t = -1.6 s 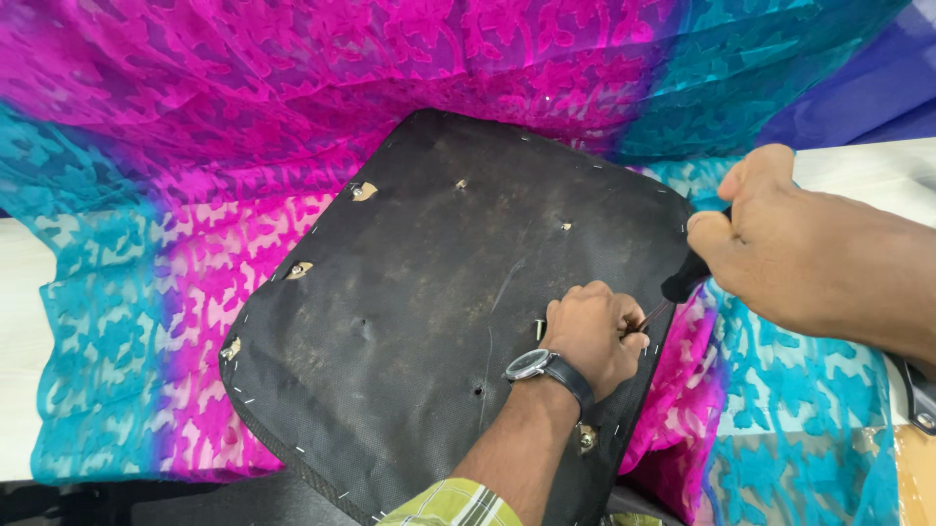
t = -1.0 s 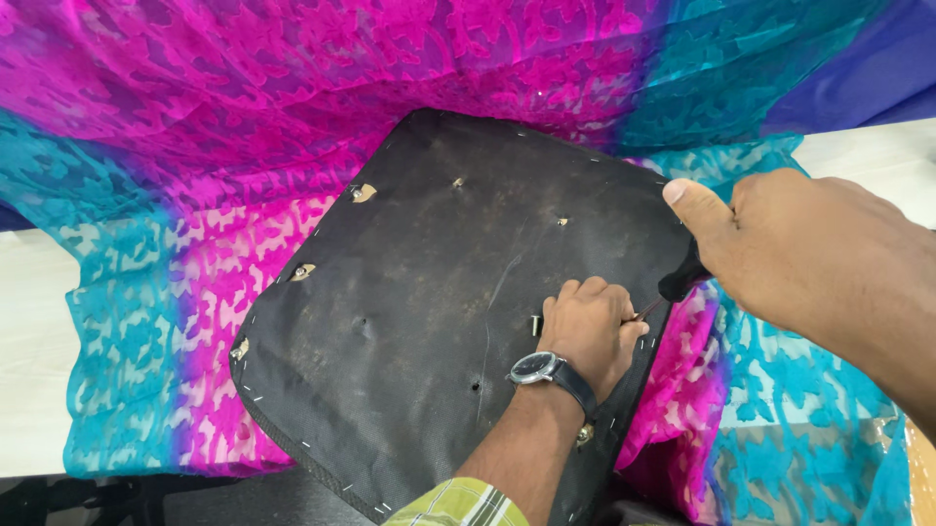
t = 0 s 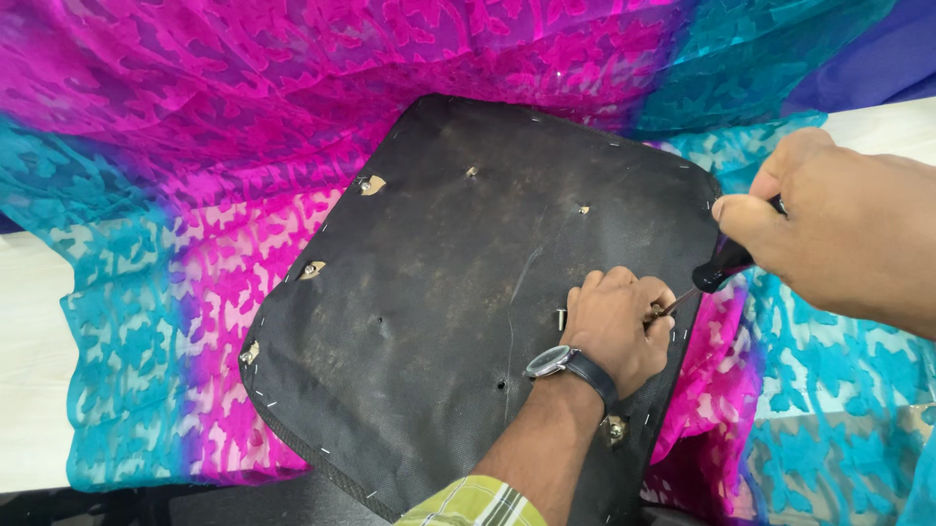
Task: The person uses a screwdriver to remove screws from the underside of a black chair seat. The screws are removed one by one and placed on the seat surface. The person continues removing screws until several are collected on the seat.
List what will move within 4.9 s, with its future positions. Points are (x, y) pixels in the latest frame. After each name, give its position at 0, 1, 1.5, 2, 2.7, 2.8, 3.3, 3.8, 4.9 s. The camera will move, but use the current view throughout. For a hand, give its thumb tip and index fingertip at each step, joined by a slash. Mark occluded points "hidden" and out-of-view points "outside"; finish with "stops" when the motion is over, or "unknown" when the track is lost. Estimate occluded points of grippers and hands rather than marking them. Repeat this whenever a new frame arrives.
black-handled screwdriver: (721, 264) (710, 247) (719, 247) (683, 235) (745, 294) (723, 300) (713, 292) (746, 251) (700, 193)
left hand: (666, 327)/(666, 311) (660, 318)/(659, 310) (662, 328)/(647, 315) (663, 320)/(653, 309) (665, 315)/(651, 315) (668, 312)/(648, 319) (673, 304)/(665, 311) (674, 328)/(667, 318) (664, 321)/(656, 312)
right hand: (733, 209)/(789, 213) (708, 233)/(731, 191) (704, 168)/(761, 217) (687, 210)/(744, 212) (660, 242)/(750, 215) (664, 260)/(732, 274) (705, 258)/(735, 287) (755, 229)/(758, 242) (682, 219)/(742, 161)

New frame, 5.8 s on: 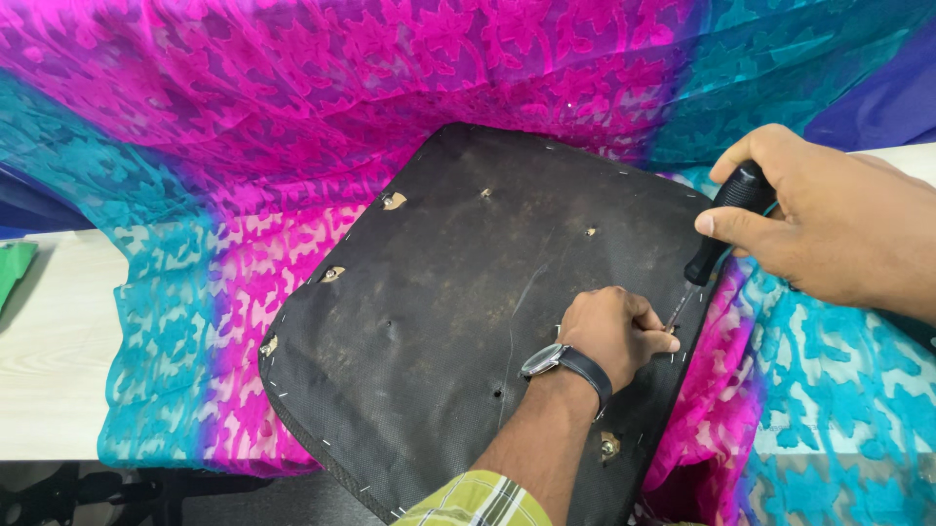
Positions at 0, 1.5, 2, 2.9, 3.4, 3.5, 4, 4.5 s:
black-handled screwdriver: (714, 245) (685, 278) (702, 279) (700, 272) (715, 268) (712, 273) (728, 266) (733, 276)
left hand: (676, 346)/(657, 344) (672, 347)/(669, 342) (673, 354)/(662, 343) (691, 345)/(674, 309) (731, 309)/(693, 297) (744, 307)/(689, 290) (709, 299)/(710, 267) (738, 309)/(712, 260)
right hand: (716, 227)/(749, 185) (659, 226)/(668, 187) (714, 215)/(765, 228) (709, 216)/(731, 214) (697, 238)/(738, 248) (688, 217)/(744, 253) (713, 276)/(692, 246) (717, 206)/(798, 252)

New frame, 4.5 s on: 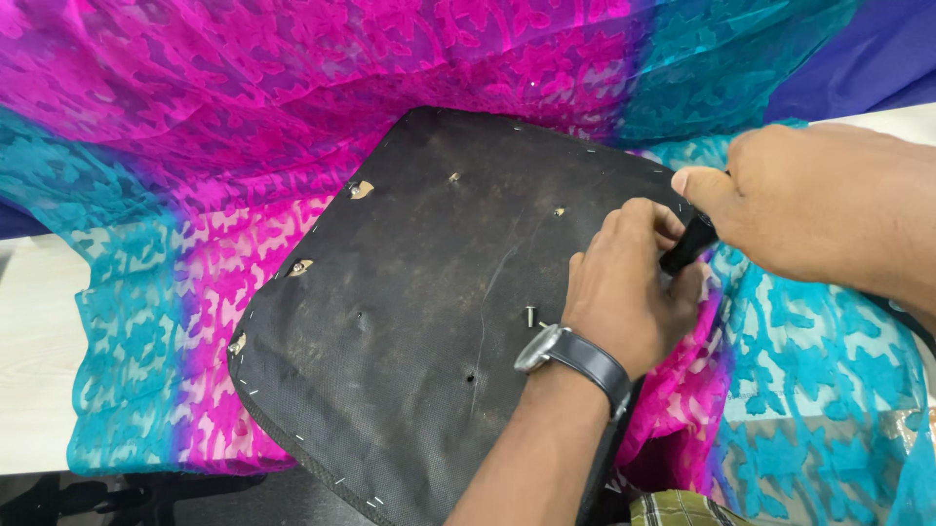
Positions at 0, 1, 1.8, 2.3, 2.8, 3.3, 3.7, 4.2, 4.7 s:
black-handled screwdriver: (690, 243) (674, 225) (686, 226) (683, 252) (688, 246) (686, 242) (695, 209) (674, 230) (684, 221)
left hand: (697, 275)/(670, 227) (673, 294)/(688, 278) (680, 291)/(688, 275) (724, 287)/(686, 238) (713, 290)/(673, 248) (706, 288)/(653, 259) (682, 276)/(680, 254) (708, 265)/(682, 202) (707, 251)/(674, 239)
right hand: (672, 173)/(752, 214) (677, 248)/(701, 210) (679, 242)/(710, 200) (679, 197)/(733, 238) (693, 201)/(745, 228) (657, 181)/(750, 244) (683, 222)/(711, 167) (673, 165)/(715, 211) (662, 152)/(735, 207)

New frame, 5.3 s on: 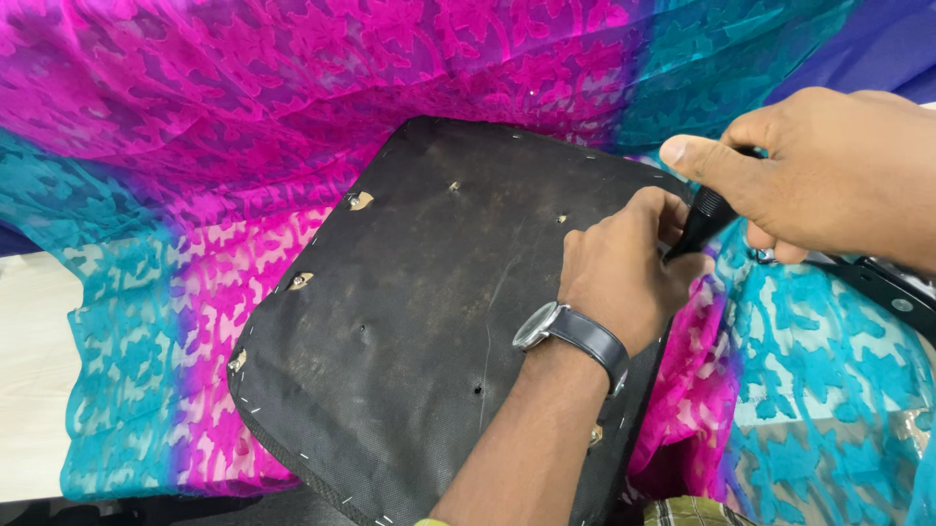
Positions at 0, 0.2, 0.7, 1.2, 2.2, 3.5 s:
left hand: (698, 267)/(677, 230) (709, 273)/(687, 225) (723, 288)/(666, 257) (686, 282)/(678, 242) (723, 292)/(667, 258) (695, 283)/(669, 268)
right hand: (685, 161)/(744, 197) (700, 176)/(730, 200) (676, 158)/(764, 232) (703, 233)/(705, 177) (674, 174)/(757, 224) (664, 173)/(730, 192)

